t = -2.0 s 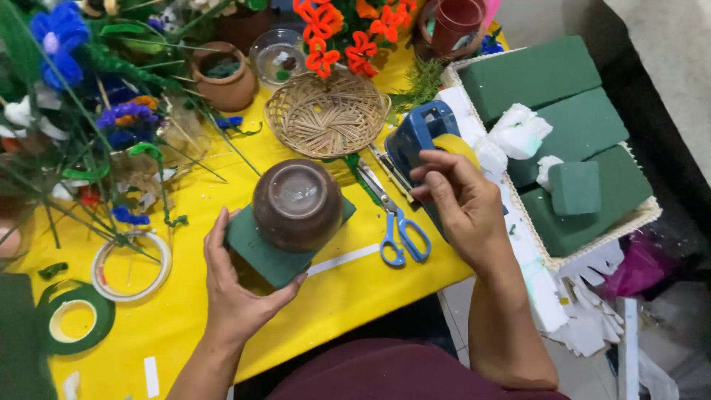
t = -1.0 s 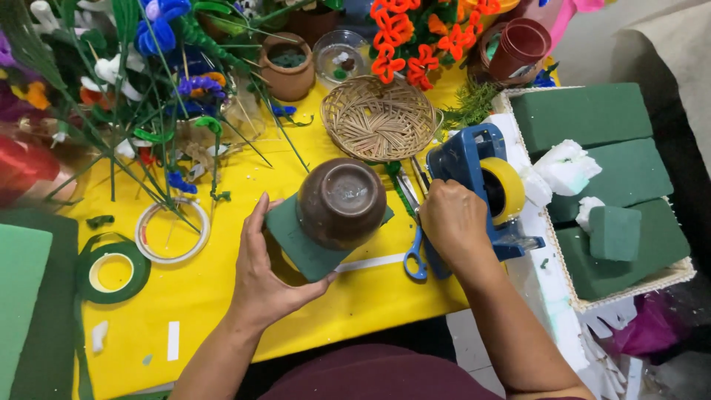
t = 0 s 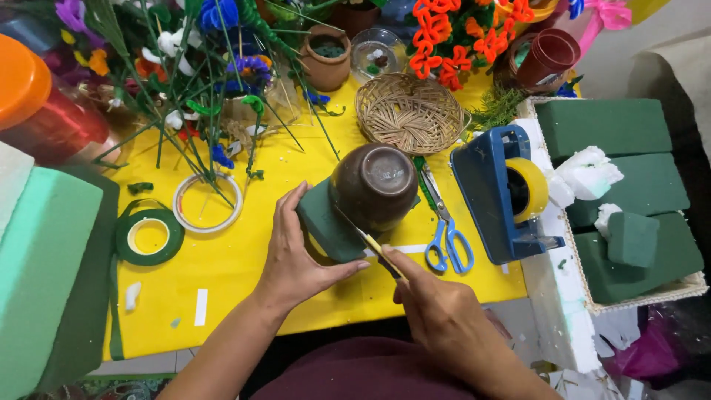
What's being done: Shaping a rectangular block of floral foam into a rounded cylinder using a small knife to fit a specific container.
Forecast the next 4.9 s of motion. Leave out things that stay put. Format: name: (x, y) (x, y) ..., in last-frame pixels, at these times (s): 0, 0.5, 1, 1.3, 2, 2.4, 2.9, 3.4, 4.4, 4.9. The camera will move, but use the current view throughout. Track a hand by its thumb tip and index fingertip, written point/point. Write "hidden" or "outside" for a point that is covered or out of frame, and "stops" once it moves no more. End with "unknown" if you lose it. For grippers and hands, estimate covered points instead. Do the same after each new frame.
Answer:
green floral foam block: (331, 222) (327, 222) (326, 219) (327, 219) (330, 223) (331, 222) (334, 220) (331, 216) (355, 191) (362, 199)
small yellow-handled knife: (373, 244) (338, 212) (342, 219) (348, 227) (362, 243) (369, 251) (371, 258) (398, 277) (439, 188) (391, 258)
left hand: (365, 265)/(303, 186) (359, 260)/(303, 190) (356, 259)/(302, 190) (356, 260)/(303, 191) (361, 260)/(303, 190) (361, 261)/(306, 190) (362, 258)/(306, 188) (356, 254)/(303, 186) (350, 244)/(299, 177) (338, 231)/(303, 192)
right hand: (400, 292)/(388, 253) (384, 270)/(350, 222) (385, 269)/(346, 221) (391, 272)/(349, 226) (415, 293)/(367, 248) (424, 305)/(380, 259) (411, 296)/(376, 265) (448, 323)/(423, 290) (454, 231)/(446, 211) (420, 300)/(418, 266)

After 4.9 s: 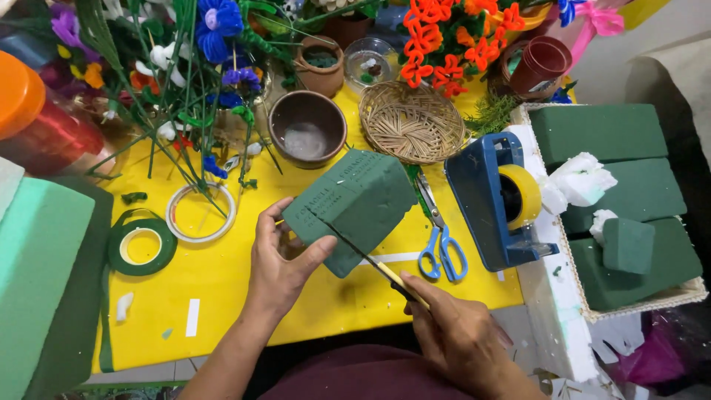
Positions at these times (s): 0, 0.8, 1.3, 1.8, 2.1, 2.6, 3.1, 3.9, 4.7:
green floral foam block: (352, 209) (349, 200) (339, 189) (339, 189) (338, 188) (337, 188) (348, 180) stops
small yellow-handled knife: (380, 268) (364, 255) (353, 243) (350, 243) (348, 243) (342, 241) (357, 246) (396, 250) (407, 259)
thin green floral foam slab: hidden hidden hidden hidden hidden hidden (286, 215) (313, 298) (677, 197)
left hand: (327, 241)/(294, 202) (342, 254)/(306, 194) (332, 238)/(293, 190) (332, 236)/(295, 190) (332, 236)/(296, 190) (330, 236)/(296, 191) (310, 234)/(280, 187) (267, 295)/(292, 253) (350, 236)/(304, 169)
right hand: (410, 310)/(407, 276) (392, 302)/(386, 266) (378, 284)/(367, 251) (378, 280)/(365, 248) (375, 275)/(362, 245) (371, 276)/(355, 246) (378, 266)/(363, 250) (418, 299)/(411, 252) (678, 213)/(710, 192)

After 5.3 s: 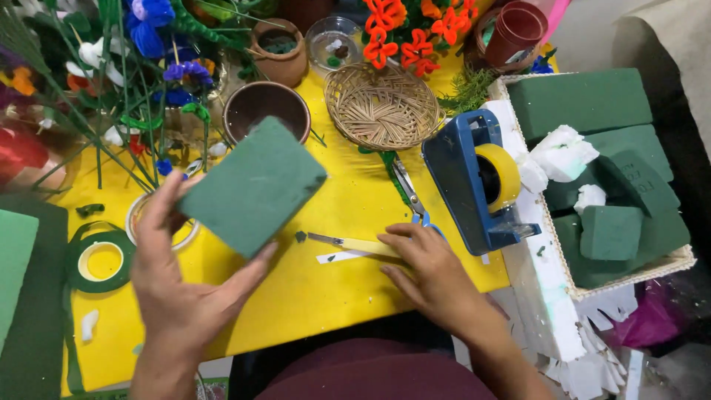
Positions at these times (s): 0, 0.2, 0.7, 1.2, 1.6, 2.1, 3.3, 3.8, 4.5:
green floral foam block: (253, 187) (178, 248) (219, 254) (308, 240) (304, 239) (299, 243) (302, 242) (302, 242) (291, 256)
small yellow-handled knife: (361, 246) (348, 235) (333, 198) (380, 200) (368, 220) (384, 206) (363, 224) (358, 230) (371, 220)
left hand: (271, 245)/(169, 171) (204, 312)/(67, 260) (238, 321)/(173, 304) (319, 322)/(267, 235) (316, 288)/(236, 205) (338, 289)/(250, 211) (343, 289)/(258, 208) (344, 290)/(259, 207) (283, 319)/(266, 205)
right hand: (384, 267)/(380, 238) (369, 249)/(362, 232) (335, 207)/(343, 205) (365, 228)/(360, 209) (360, 246)/(348, 235) (382, 240)/(367, 245) (369, 253)/(377, 257) (361, 252)/(375, 261) (384, 247)/(367, 256)

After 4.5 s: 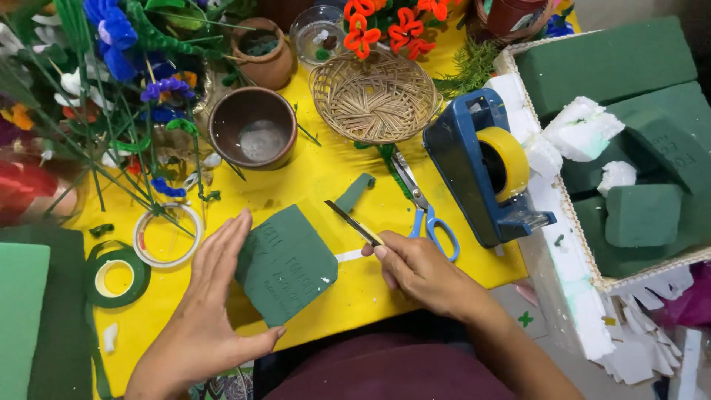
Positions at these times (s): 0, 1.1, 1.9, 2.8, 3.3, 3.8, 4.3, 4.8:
green floral foam block: (286, 264) (289, 262) (289, 264) (279, 258) (283, 254) (254, 266) (294, 252) (275, 271)
small yellow-handled knife: (357, 226) (338, 232) (336, 238) (333, 234) (336, 239) (336, 235) (342, 203) (328, 193)
left hand: (278, 329)/(250, 218) (269, 326)/(259, 213) (268, 327)/(254, 213) (276, 315)/(229, 215) (283, 313)/(241, 216) (228, 321)/(182, 241) (283, 320)/(228, 242) (291, 317)/(230, 235)
right hand: (379, 250)/(364, 258) (352, 252)/(368, 252) (353, 252)/(364, 254) (348, 258)/(363, 263) (355, 255)/(363, 262) (352, 255)/(345, 266) (332, 238)/(326, 215) (339, 221)/(326, 211)

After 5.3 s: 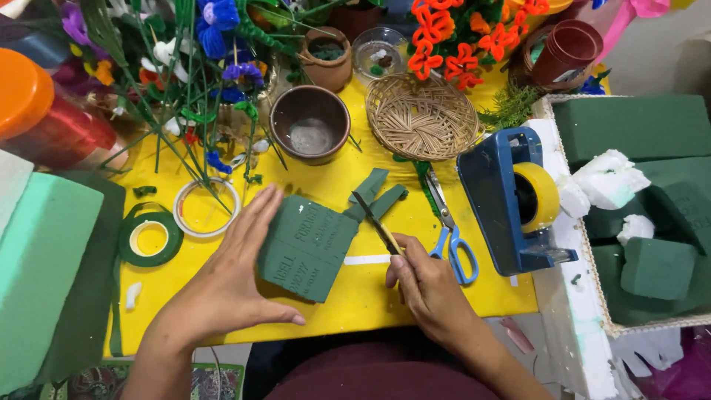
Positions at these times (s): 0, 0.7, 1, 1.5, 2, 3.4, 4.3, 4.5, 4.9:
green floral foam block: (308, 248) (320, 251) (318, 251) (317, 251) (303, 249) (333, 259) stops
small yellow-handled knife: (380, 227) (366, 238) (363, 233) (364, 238) (376, 233) (390, 259) (385, 255) (382, 254) (377, 253)
left hand: (306, 322)/(282, 190) (343, 302)/(280, 202) (339, 303)/(279, 202) (336, 301)/(279, 203) (324, 300)/(254, 205) (348, 309)/(292, 217) stops
right hand: (395, 260)/(384, 242) (387, 271)/(379, 239) (392, 272)/(379, 239) (403, 280)/(376, 240) (393, 256)/(380, 238) (406, 297)/(404, 260) (403, 290)/(394, 254) (400, 289)/(390, 254) (395, 285)/(384, 251)

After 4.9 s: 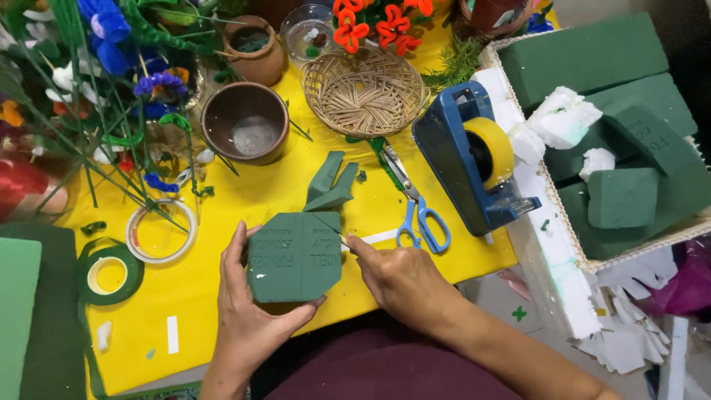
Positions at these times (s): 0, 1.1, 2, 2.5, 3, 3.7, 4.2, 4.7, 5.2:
green floral foam block: (294, 257) (267, 265) (258, 270) (260, 272) (239, 269) (220, 267) (219, 272) (244, 258) (263, 244)
small yellow-handled knife: (343, 240) (355, 233) (340, 256) (329, 240) (321, 250) (309, 242) (308, 251) (325, 256) (336, 251)
left hand: (319, 301)/(237, 223) (270, 313)/(210, 210) (287, 312)/(181, 233) (279, 322)/(194, 218) (250, 318)/(186, 251) (215, 302)/(164, 242) (252, 288)/(148, 255) (303, 287)/(198, 230) (301, 270)/(216, 207)
right hand: (368, 268)/(349, 237) (370, 253)/(360, 238) (360, 267)/(350, 252) (346, 249)/(334, 240) (341, 262)/(330, 248) (326, 253)/(317, 243) (326, 262)/(315, 249) (341, 268)/(335, 252) (352, 262)/(347, 244)

